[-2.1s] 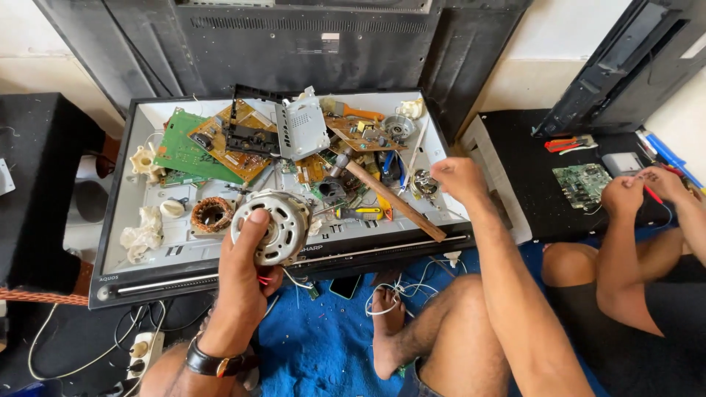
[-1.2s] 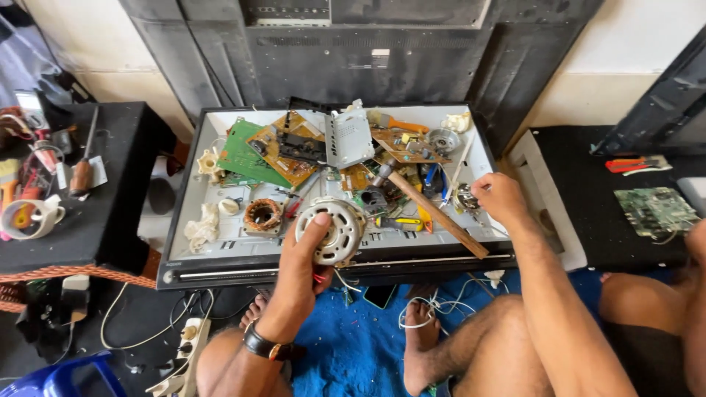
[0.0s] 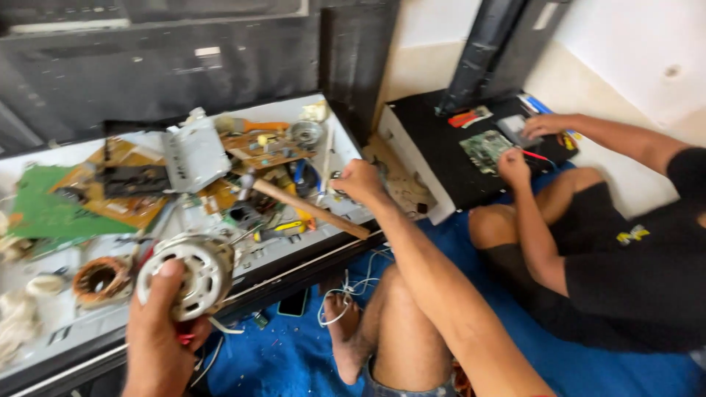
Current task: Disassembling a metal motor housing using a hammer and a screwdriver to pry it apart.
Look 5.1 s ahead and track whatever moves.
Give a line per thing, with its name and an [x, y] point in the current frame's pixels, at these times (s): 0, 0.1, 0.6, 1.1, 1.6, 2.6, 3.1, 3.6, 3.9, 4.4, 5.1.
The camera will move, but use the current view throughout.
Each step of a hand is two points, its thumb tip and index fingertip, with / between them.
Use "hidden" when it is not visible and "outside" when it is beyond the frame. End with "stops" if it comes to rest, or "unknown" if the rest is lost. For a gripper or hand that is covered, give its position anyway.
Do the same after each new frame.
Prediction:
round silver metal motor housing: [185, 277] [182, 276] [176, 277] [191, 259] [179, 266] [205, 268] [203, 265] [204, 267] [202, 266] [192, 271] [182, 274]
left hand: [167, 269]/[174, 248] [162, 268]/[173, 254] [157, 266]/[180, 257] [177, 246]/[193, 238] [160, 249]/[166, 253] [188, 243]/[201, 254] [184, 243]/[204, 260] [184, 244]/[204, 265] [182, 248]/[198, 259] [173, 256]/[188, 266] [213, 282]/[133, 256]
right hand: [334, 186]/[345, 183] [333, 185]/[343, 183] [334, 176]/[341, 178] [313, 163]/[314, 159] [238, 204]/[240, 200] [217, 242]/[224, 237] [221, 237]/[221, 235] [218, 239]/[217, 239] [219, 248]/[217, 244] [225, 254]/[223, 242] [244, 255]/[241, 193]

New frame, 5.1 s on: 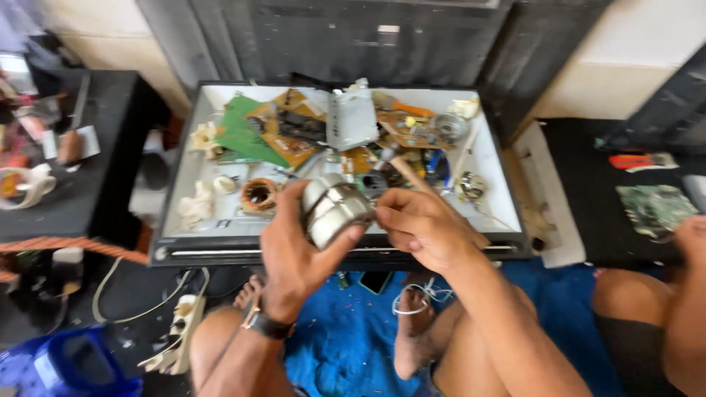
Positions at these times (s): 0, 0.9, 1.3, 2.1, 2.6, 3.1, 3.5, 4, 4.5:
round silver metal motor housing: [336, 212] [340, 218] [340, 221] [349, 216] [338, 205] [342, 211] [348, 220] [342, 219] [325, 202]
left hand: [358, 229]/[307, 183] [355, 245]/[318, 187] [351, 225]/[328, 186] [338, 206]/[338, 179] [307, 192]/[346, 207] [308, 191]/[353, 210] [318, 196]/[357, 219] [309, 195]/[351, 217] [287, 190]/[339, 198]
right hand: [386, 217]/[392, 162] [373, 223]/[369, 203] [369, 219]/[366, 202] [383, 196]/[379, 199] [383, 189]/[376, 189] [373, 212]/[365, 180] [381, 227]/[371, 197] [395, 201]/[388, 172] [393, 196]/[394, 186]

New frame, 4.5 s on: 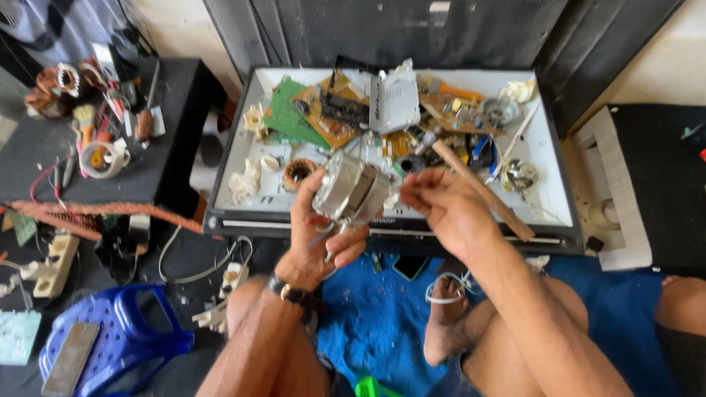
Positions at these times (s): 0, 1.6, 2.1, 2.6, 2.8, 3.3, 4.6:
round silver metal motor housing: [352, 191] hidden [492, 191] [441, 213] [432, 217] [391, 188] [393, 273]
left hand: [316, 178]/[365, 187] [159, 365]/[163, 362] outside outside outside [286, 221]/[298, 213] [380, 231]/[388, 236]

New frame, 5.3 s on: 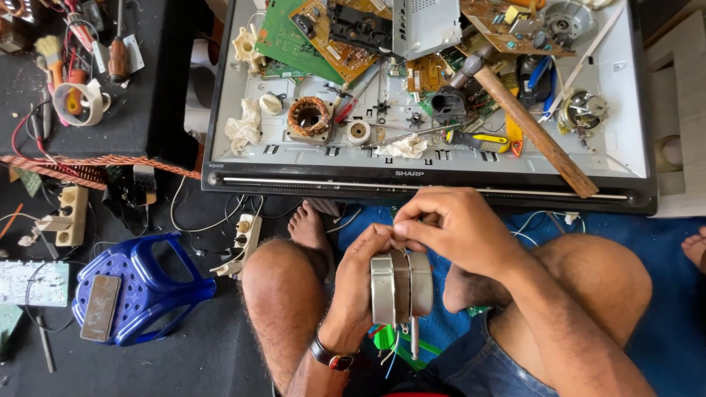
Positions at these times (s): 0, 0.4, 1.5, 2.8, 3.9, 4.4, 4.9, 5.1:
round silver metal motor housing: [399, 286] [393, 276] [386, 272] [391, 261] [392, 261] [334, 220] [351, 219] [347, 223]
left hand: [380, 233]/[394, 243] [359, 233]/[381, 224] [361, 240]/[368, 229] [383, 260]/[382, 218] [378, 261]/[375, 226] [314, 221]/[309, 182] [337, 221]/[329, 183] [337, 225]/[326, 184]
right hand: [403, 231]/[402, 229] [411, 237]/[415, 240] [403, 250]/[400, 246] [405, 271]/[400, 233] [421, 208]/[414, 193] [416, 111]/[411, 115] [353, 96]/[334, 101] [357, 96]/[338, 98]

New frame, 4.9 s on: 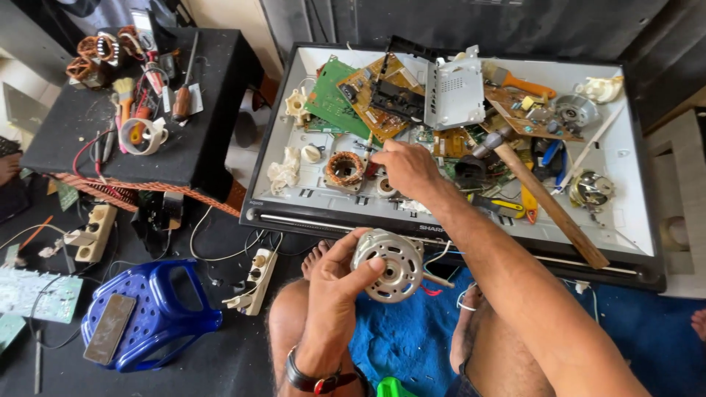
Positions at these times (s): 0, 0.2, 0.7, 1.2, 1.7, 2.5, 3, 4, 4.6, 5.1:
round silver metal motor housing: [388, 266] [386, 268] [373, 271] [376, 268] [385, 265] [377, 261] [376, 261] [375, 262] [371, 261] [369, 260]
red-handled screwdriver: [374, 169] [380, 169] [410, 142] [433, 250] [438, 251] [416, 266] stops
left hand: [378, 266]/[371, 231] [378, 269]/[368, 231] [373, 275]/[356, 238] [379, 270]/[360, 238] [388, 267]/[367, 235] [388, 265]/[364, 233] [386, 265]/[361, 235] [386, 268]/[358, 233] [386, 266]/[353, 231] [385, 266]/[352, 232]
right hand: [391, 157]/[373, 159] [393, 157]/[376, 157] [399, 148]/[395, 135] [437, 259]/[438, 241] [439, 262]/[440, 244] [412, 271]/[413, 258] [409, 277]/[428, 274] [411, 275]/[425, 266] [413, 270]/[436, 275] [410, 281]/[428, 268]

